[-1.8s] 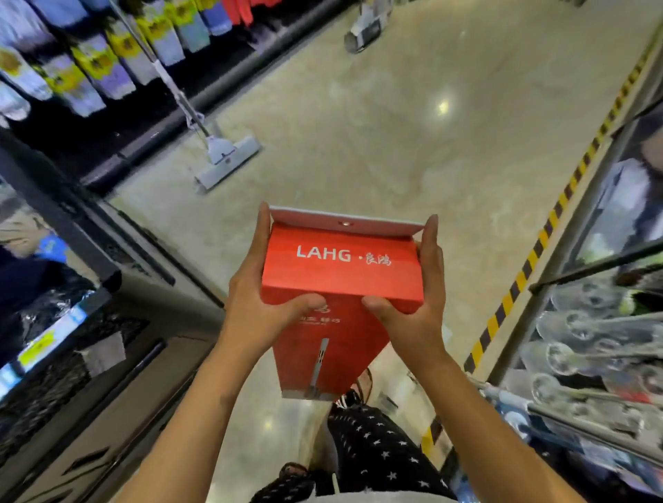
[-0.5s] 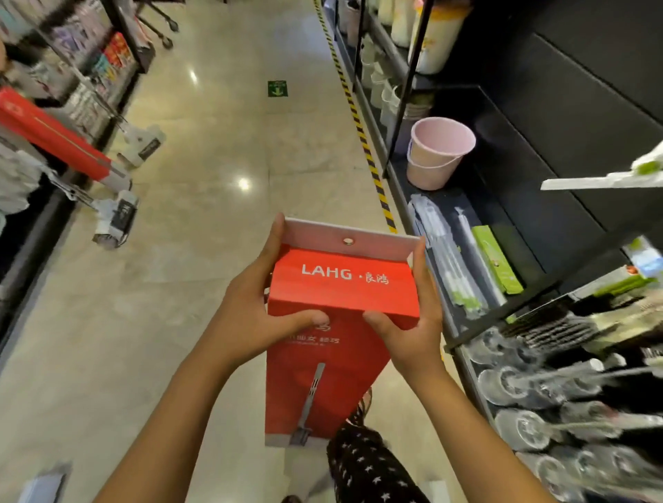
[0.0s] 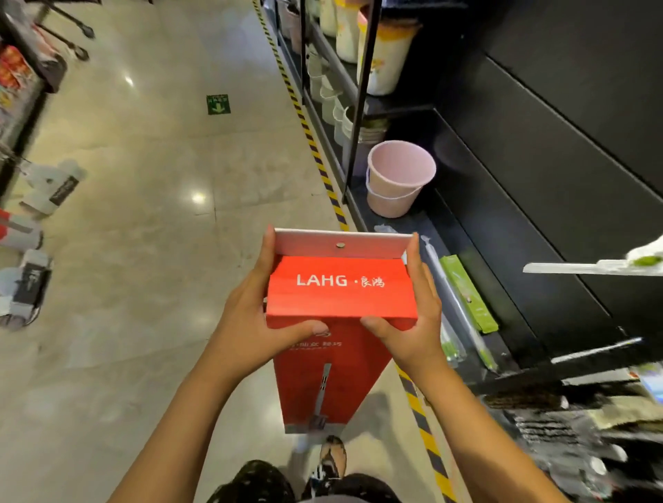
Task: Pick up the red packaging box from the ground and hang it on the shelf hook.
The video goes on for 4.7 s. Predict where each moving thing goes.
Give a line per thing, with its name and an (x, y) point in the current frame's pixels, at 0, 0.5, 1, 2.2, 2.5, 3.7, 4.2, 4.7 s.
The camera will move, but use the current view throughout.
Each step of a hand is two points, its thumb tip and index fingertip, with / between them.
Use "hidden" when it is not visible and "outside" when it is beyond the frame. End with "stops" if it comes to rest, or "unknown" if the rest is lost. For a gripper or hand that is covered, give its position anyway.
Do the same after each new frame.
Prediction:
red mop packaging box: (334, 330) (304, 195) (313, 91) outside outside outside outside outside
left hand: (330, 325)/(263, 216) (276, 141)/(247, 76) (294, 11)/outside outside outside outside outside outside
right hand: (364, 305)/(418, 229) (299, 128)/(345, 95) (309, 9)/outside outside outside outside unknown

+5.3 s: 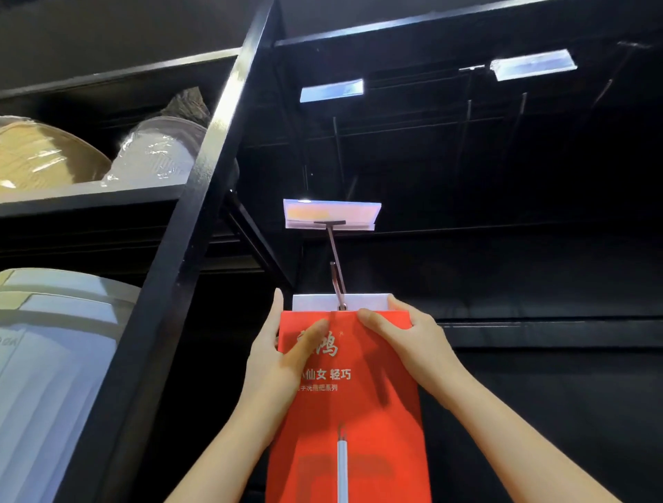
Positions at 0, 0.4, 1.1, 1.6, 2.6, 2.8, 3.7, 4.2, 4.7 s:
red mop packaging box: (347, 404) (346, 423) outside outside stops
left hand: (332, 321)/(281, 281) (328, 322)/(281, 284) (334, 339)/(256, 310) outside unknown
right hand: (357, 308)/(364, 303) (362, 312)/(391, 284) (375, 351)/(425, 331) unknown

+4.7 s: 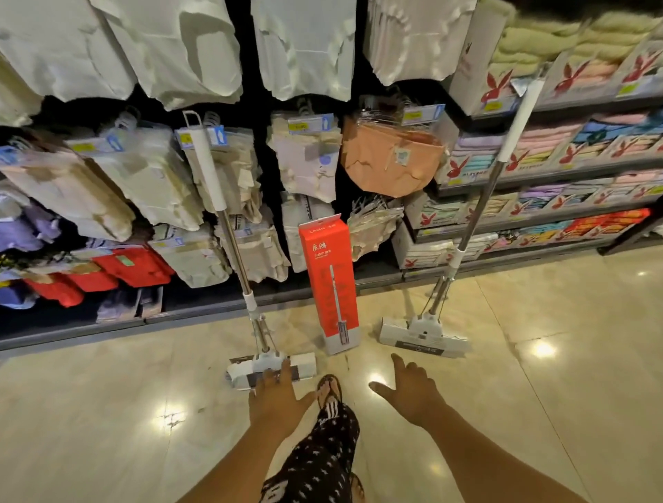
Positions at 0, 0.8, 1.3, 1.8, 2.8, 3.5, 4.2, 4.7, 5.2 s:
red mop packaging box: (331, 282) (331, 282) (330, 275) (331, 282) outside hidden hidden hidden hidden
left hand: (316, 387)/(284, 356) (321, 235)/(297, 229) (324, 231)/(294, 224) (328, 224)/(280, 213) unknown
right hand: (368, 377)/(393, 350) (335, 234)/(348, 214) (329, 237)/(337, 207) (332, 228)/(336, 196) outside unknown

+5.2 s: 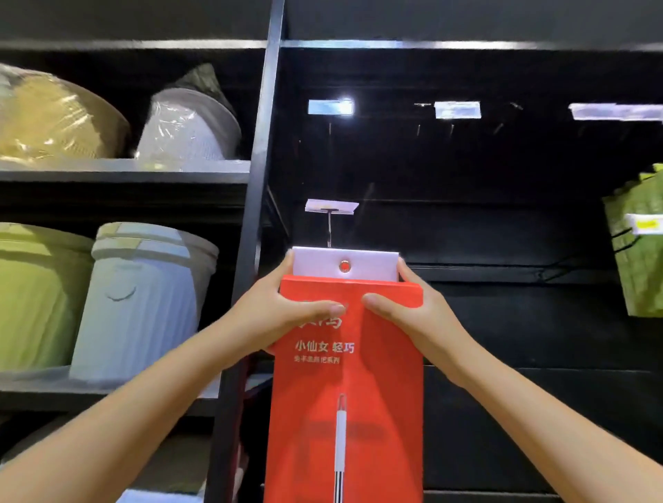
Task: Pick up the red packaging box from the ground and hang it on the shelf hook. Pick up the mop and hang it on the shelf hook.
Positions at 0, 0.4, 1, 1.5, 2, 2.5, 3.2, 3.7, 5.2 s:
red mop packaging box: (345, 384) (347, 332) (331, 305) (330, 300) (334, 309) (328, 318) (315, 408) (315, 408) hidden
left hand: (346, 309)/(333, 259) (345, 268)/(334, 241) (333, 251)/(325, 235) (332, 254)/(324, 240) (333, 257)/(290, 228) (325, 256)/(283, 229) (348, 319)/(316, 279) outside unknown
right hand: (365, 299)/(371, 260) (355, 258)/(364, 232) (343, 248)/(345, 233) (341, 251)/(342, 242) (345, 256)/(374, 230) (344, 260)/(364, 233) (393, 360)/(432, 326) outside unknown

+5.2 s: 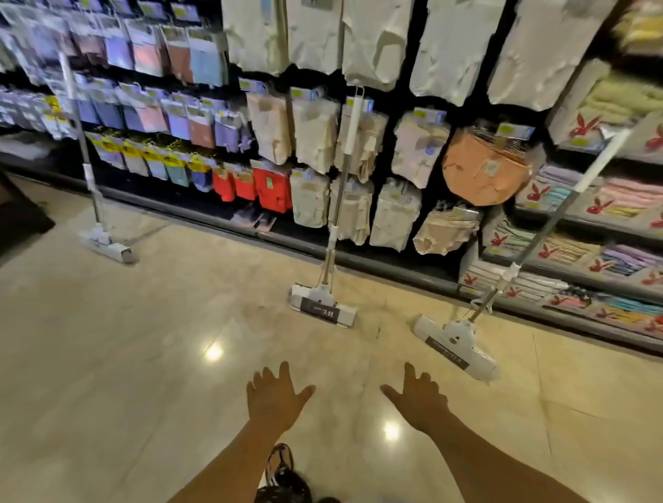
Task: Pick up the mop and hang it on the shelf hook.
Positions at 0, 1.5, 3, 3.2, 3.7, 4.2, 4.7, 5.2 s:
white sponge mop with steel pole: (336, 218) (336, 218) (326, 215) (309, 214) (257, 233) (146, 342) outside outside
left hand: (313, 382)/(282, 359) (361, 144)/(344, 140) (333, 130)/(336, 125) (313, 117)/(316, 114) (234, 135)/(227, 140) (66, 248)/(60, 252) outside unknown
right hand: (382, 384)/(408, 363) (377, 128)/(384, 135) (332, 106)/(332, 107) (306, 98)/(305, 100) (209, 98)/(207, 98) outside outside unknown

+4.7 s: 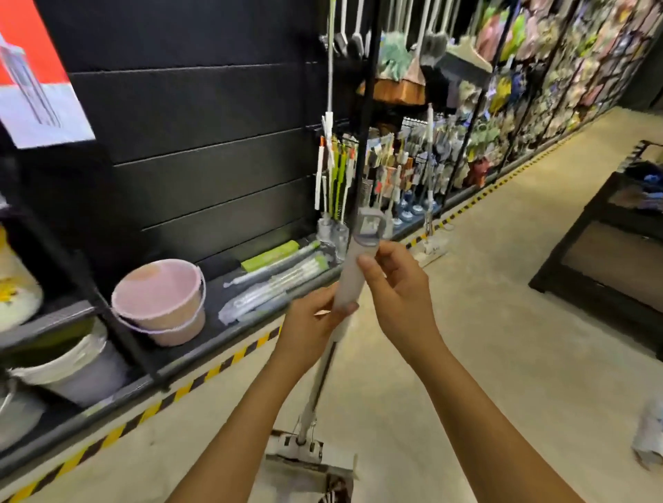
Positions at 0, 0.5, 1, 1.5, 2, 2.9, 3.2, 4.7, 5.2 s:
white sponge mop with steel pole: (326, 363) (269, 257) (271, 158) (282, 44) outside outside outside (236, 26) (236, 26)
left hand: (357, 299)/(361, 296) (273, 193)/(276, 185) (266, 77)/(271, 89) outside outside outside outside outside (284, 26)/(271, 3)
right hand: (357, 258)/(356, 260) (269, 144)/(268, 146) (254, 27)/(250, 38) outside outside outside outside outside (303, 40)/(323, 26)

